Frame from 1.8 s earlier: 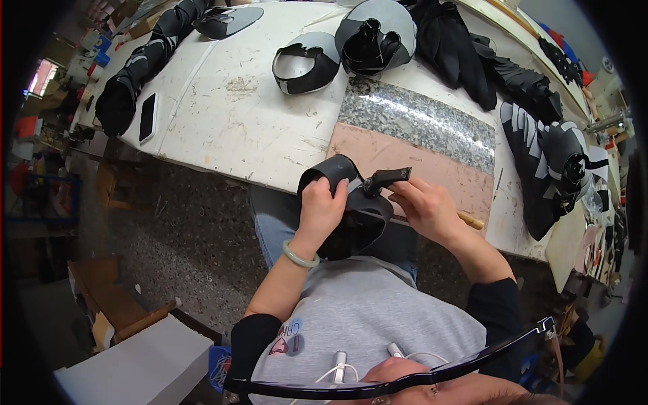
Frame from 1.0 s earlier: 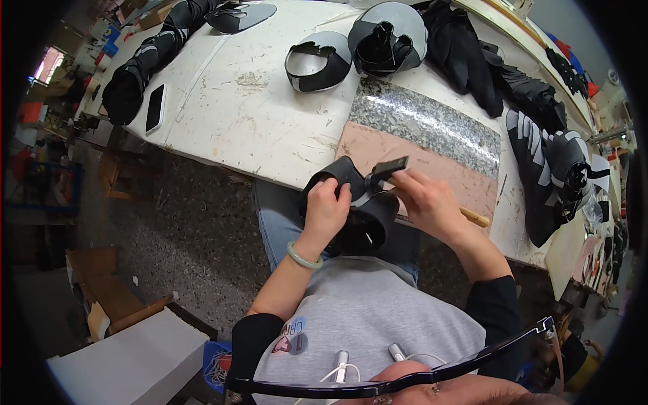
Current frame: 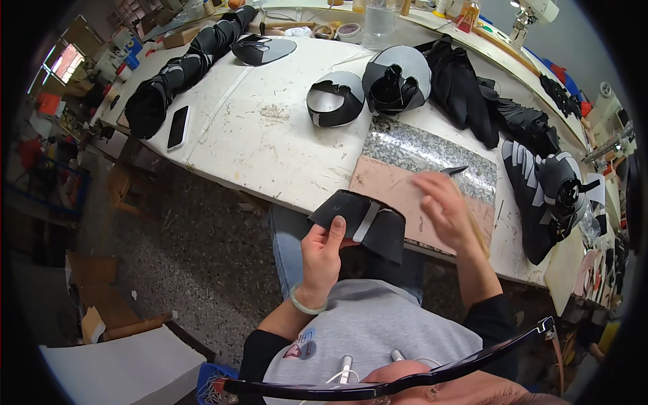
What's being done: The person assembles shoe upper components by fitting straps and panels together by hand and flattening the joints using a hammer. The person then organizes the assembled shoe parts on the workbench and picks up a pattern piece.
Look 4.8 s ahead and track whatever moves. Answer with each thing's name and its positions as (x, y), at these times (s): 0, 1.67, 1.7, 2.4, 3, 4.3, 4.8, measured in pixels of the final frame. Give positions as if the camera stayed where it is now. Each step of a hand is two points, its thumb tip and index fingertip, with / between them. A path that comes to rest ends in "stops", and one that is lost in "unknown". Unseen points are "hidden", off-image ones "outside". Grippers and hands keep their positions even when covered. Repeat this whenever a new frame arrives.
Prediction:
black and gray shoe upper: (360, 223) (336, 94) stops
black and gray shoe upper: (263, 50) (262, 42) (260, 44) (260, 199) (268, 262) (296, 260) (300, 258)
left hand: (337, 220)/(347, 219) (301, 172)/(298, 166) (302, 173)/(299, 167) (275, 219)/(273, 191) (293, 270)/(266, 246) (308, 262)/(287, 239) (294, 246)/(310, 246)
right hand: (413, 207)/(417, 181) (251, 63)/(250, 42) (249, 60)/(248, 37) (320, 189)/(310, 185) (310, 277)/(305, 263) (322, 268)/(324, 267) (328, 273)/(336, 272)

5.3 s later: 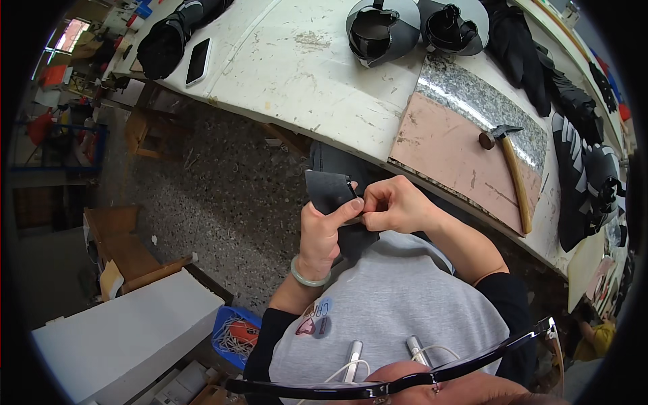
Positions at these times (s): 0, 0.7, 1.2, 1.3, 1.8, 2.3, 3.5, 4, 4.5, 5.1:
wooden-handled hammer: (512, 163) (512, 163) (512, 163) (512, 163) (512, 163) (512, 163) (484, 169) (471, 176) (471, 153) (474, 154)
black and gray shoe upper: (338, 206) (333, 210) (342, 211) (343, 211) (359, 207) (338, 205) (395, 167) (396, 169) (394, 170) (399, 167)
left hand: (358, 203)/(352, 187) (350, 196)/(344, 181) (357, 201)/(349, 186) (355, 202)/(351, 188) (363, 199)/(364, 187) (335, 199)/(328, 176) (404, 163)/(396, 147) (408, 157)/(398, 151) (397, 152)/(386, 154) (405, 149)/(395, 150)
right hand: (368, 221)/(378, 219) (368, 184)/(361, 185) (368, 204)/(366, 204) (366, 206)/(364, 205) (375, 196)/(374, 198) (344, 188)/(341, 189) (475, 178)/(474, 155) (461, 186)/(452, 170) (457, 166)/(450, 143) (452, 158)/(443, 134)

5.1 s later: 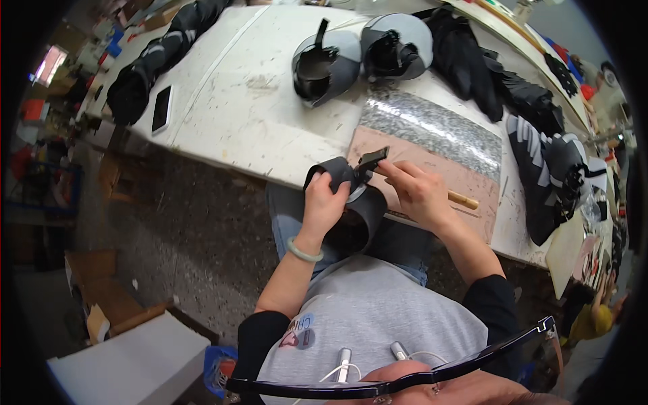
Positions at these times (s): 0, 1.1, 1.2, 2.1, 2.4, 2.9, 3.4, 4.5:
wooden-handled hammer: (407, 179) (484, 185) stops
black and gray shoe upper: (347, 200) (332, 224) (317, 224) (321, 67) (316, 58) (276, 109) (243, 92) (171, 153)
short stack of black and gray shoe uppers: (396, 48) (396, 48) (396, 48) (396, 48) (396, 48) (391, 44) (372, 4) (384, 53)
left hand: (350, 182)/(342, 184) (312, 209)/(321, 210) (294, 212)/(306, 204) (278, 224)/(286, 218) (282, 192)/(288, 183) (240, 148)/(253, 126) (204, 81)/(230, 63) (172, 95)/(191, 74)
right hand: (395, 184)/(381, 164) (351, 237)/(354, 212) (329, 245)/(332, 222) (313, 121)/(308, 113) (315, 99)/(306, 81) (355, 91)/(368, 62) outside (353, 85)/(368, 55)

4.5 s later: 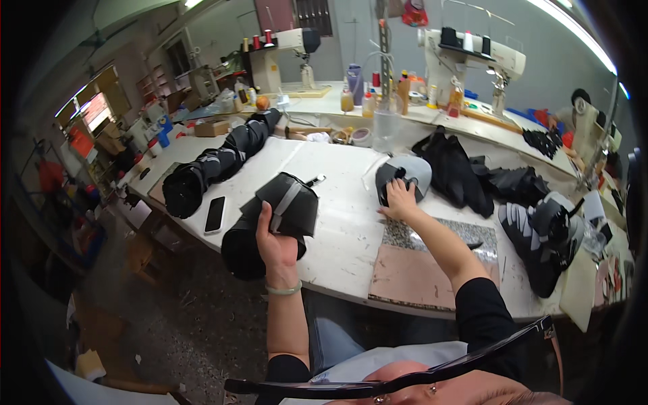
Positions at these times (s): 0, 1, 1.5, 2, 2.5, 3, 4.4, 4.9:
black and gray shoe upper: (253, 246) (245, 221) (307, 194) hidden hidden hidden hidden hidden
short stack of black and gray shoe uppers: (403, 182) (316, 179) (355, 183) (358, 188) stops
stack of black and gray shoe uppers with straps: (556, 225) (556, 225) (556, 225) (556, 225) (556, 219) (581, 156) (403, 269) (394, 277)
left hand: (262, 204)/(276, 192) (288, 162)/(303, 167) (334, 159)/(343, 162) (328, 187)/(335, 189) (365, 253)/(370, 249) (415, 237)/(417, 230) (289, 232)/(336, 215) (389, 259)/(409, 230)
right hand: (381, 212)/(391, 185) (330, 134)/(322, 133) (390, 160)/(386, 170) (510, 255)/(528, 234) (546, 226)/(559, 209) (582, 154)/(591, 146) (480, 219)/(468, 219) (419, 224)/(403, 239)

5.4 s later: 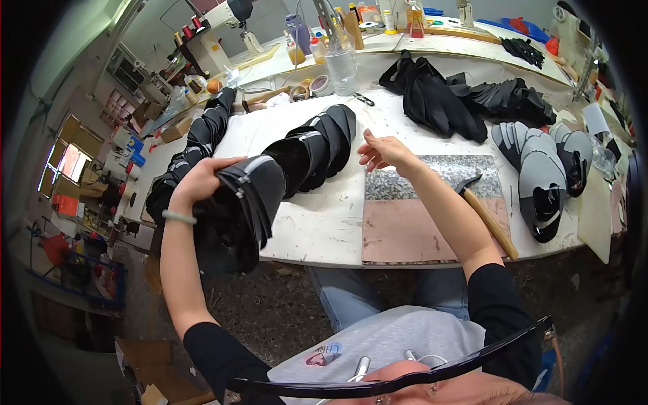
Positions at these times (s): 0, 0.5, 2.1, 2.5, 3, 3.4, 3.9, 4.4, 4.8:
short stack of black and gray shoe uppers: (318, 145) (323, 141) (293, 110) stops
stack of black and gray shoe uppers with straps: (238, 211) (273, 180) (279, 162) stops
long stack of black and gray shoe uppers: (537, 177) (537, 177) (534, 168) (543, 166) (543, 167) (534, 150) (557, 131) (341, 105) (230, 210)
left hand: (228, 181)/(247, 163) (265, 156)/(275, 136) (502, 200)/(501, 189) (504, 183)/(502, 175) (506, 170)/(506, 156) (510, 148)/(509, 143) (553, 112)/(553, 112) (339, 124)/(311, 98) (232, 177)/(215, 176)
right hand: (364, 131)/(360, 155) (330, 134)/(345, 140) (540, 223)/(541, 214) (551, 217)/(558, 212) (546, 223)/(555, 207) (557, 174)/(563, 162) (588, 110)/(587, 125) (363, 47)/(342, 35) (234, 121)/(234, 134)

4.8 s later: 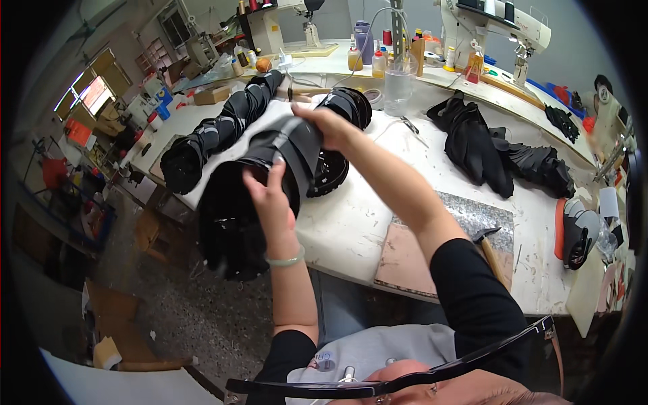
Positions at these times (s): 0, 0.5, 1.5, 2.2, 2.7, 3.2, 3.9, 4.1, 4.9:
long stack of black and gray shoe uppers: (261, 192) (280, 168) (273, 179) (283, 170) stops
small stack of black and gray shoe uppers: (579, 233) (579, 233) (585, 222) (596, 200) (334, 255) (230, 196) (244, 193) (246, 177) (234, 184)
orange pattern piece: (560, 229) (560, 229) (560, 229) (560, 229) (560, 229) (560, 229) (560, 229) (560, 229) (573, 218)
left hand: (278, 160)/(257, 153) (300, 152)/(292, 152) (254, 210)/(246, 201) (468, 211)/(479, 174) (299, 232)/(319, 207) (224, 168)/(231, 164) (222, 172)/(235, 158) (227, 163)/(235, 150) (226, 192)/(205, 180)
right hand: (294, 105)/(287, 118) (346, 173)/(345, 158) (562, 239)/(575, 227) (593, 206)/(592, 189) (359, 182)/(333, 211) (272, 173)/(263, 188) (404, 232)/(402, 229) (487, 230)/(484, 226) (563, 240)/(569, 230)

